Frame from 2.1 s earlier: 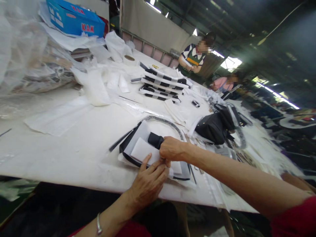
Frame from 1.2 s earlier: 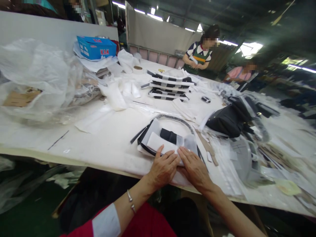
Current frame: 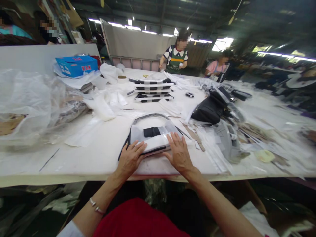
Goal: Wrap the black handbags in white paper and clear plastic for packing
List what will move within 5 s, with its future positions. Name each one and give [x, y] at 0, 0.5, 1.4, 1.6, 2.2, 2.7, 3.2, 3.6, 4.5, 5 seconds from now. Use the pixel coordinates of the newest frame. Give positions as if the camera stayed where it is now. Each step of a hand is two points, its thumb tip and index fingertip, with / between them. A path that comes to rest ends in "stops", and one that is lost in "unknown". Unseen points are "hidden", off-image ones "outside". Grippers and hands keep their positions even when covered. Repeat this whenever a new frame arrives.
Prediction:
black handbag wrapped in white paper: [154, 139] [156, 139] [154, 138] [154, 139] [153, 139] [154, 139] [155, 137] [153, 134] [155, 132] [156, 133]
left hand: [142, 154]/[147, 145] [142, 157]/[147, 145] [142, 154]/[147, 145] [141, 154]/[146, 145] [139, 156]/[146, 148] [137, 157]/[145, 150] [137, 150]/[146, 144] [136, 151]/[145, 144] [141, 145]/[148, 136] [141, 145]/[149, 141]
right hand: [167, 150]/[169, 135] [181, 147]/[188, 138] [181, 146]/[183, 135] [158, 152]/[153, 143] [156, 151]/[149, 147] [155, 152]/[149, 146] [148, 154]/[149, 141] [149, 147]/[146, 142] [151, 140]/[150, 135] [150, 143]/[149, 139]

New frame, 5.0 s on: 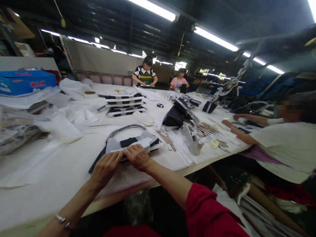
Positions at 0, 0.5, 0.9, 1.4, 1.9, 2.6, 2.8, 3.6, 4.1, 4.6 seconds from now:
black handbag wrapped in white paper: [130, 145] [130, 148] [130, 147] [129, 146] [126, 146] [126, 143] [124, 144] [125, 151] stops
clear plastic strip: hidden hidden [187, 149] [186, 152] [158, 164] [148, 174] [137, 184] [128, 180] [139, 173] hidden
left hand: [116, 160]/[123, 154] [115, 165]/[121, 159] [116, 165]/[121, 158] [115, 165]/[120, 158] [111, 164]/[113, 156] [106, 166]/[107, 156] [106, 167]/[109, 156] [116, 166]/[120, 159] stops
right hand: [125, 156]/[124, 152] [183, 146]/[181, 145] [186, 151]/[185, 153] [185, 147]/[187, 150] [158, 163]/[158, 166] [146, 154]/[150, 146] [127, 160]/[125, 153] [128, 149]/[127, 149] [119, 141]/[123, 132] unknown

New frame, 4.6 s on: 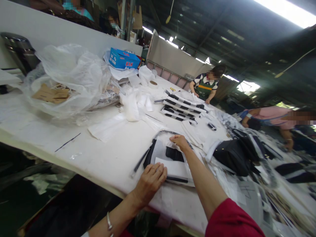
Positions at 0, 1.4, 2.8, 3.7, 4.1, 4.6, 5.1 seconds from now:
black handbag wrapped in white paper: [172, 163] [178, 168] [180, 169] stops
clear plastic strip: hidden [169, 209] [172, 168] [171, 162] stops
left hand: [162, 177]/[167, 169] [163, 180]/[170, 173] [164, 185]/[170, 177] [167, 172]/[166, 178] [166, 171]/[165, 176] [174, 190]/[177, 181] [169, 185]/[175, 177]

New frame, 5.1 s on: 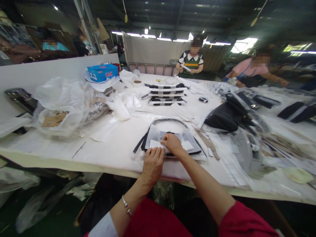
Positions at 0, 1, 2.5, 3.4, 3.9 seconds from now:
left hand: [162, 156]/[164, 149] [160, 155]/[165, 149] [158, 160]/[164, 150] [157, 161]/[165, 149] [157, 158]/[164, 149]
right hand: [163, 142]/[163, 142] [260, 153]/[263, 157] [212, 150]/[217, 154] [162, 150]/[163, 144] [164, 134]/[163, 127]

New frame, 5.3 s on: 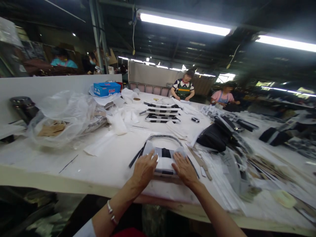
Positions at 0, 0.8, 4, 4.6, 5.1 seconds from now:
black handbag wrapped in white paper: [164, 159] [165, 160] [168, 166] stops
left hand: [154, 162]/[157, 156] [154, 162]/[153, 153] [148, 144]/[147, 148] unknown
right hand: [173, 164]/[172, 155] [174, 164]/[173, 156] [189, 185]/[186, 186] [193, 116]/[193, 114] [190, 121]/[195, 118]

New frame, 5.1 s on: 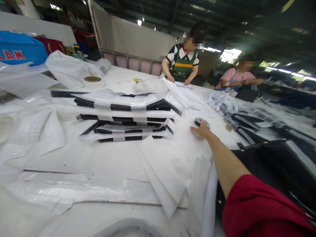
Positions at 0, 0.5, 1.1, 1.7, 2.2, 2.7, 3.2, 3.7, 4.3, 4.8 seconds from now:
coiled wrapped strap: [201, 123] [198, 129] outside outside outside outside outside outside outside outside
right hand: [191, 127]/[201, 120] [199, 132]/[199, 133] unknown

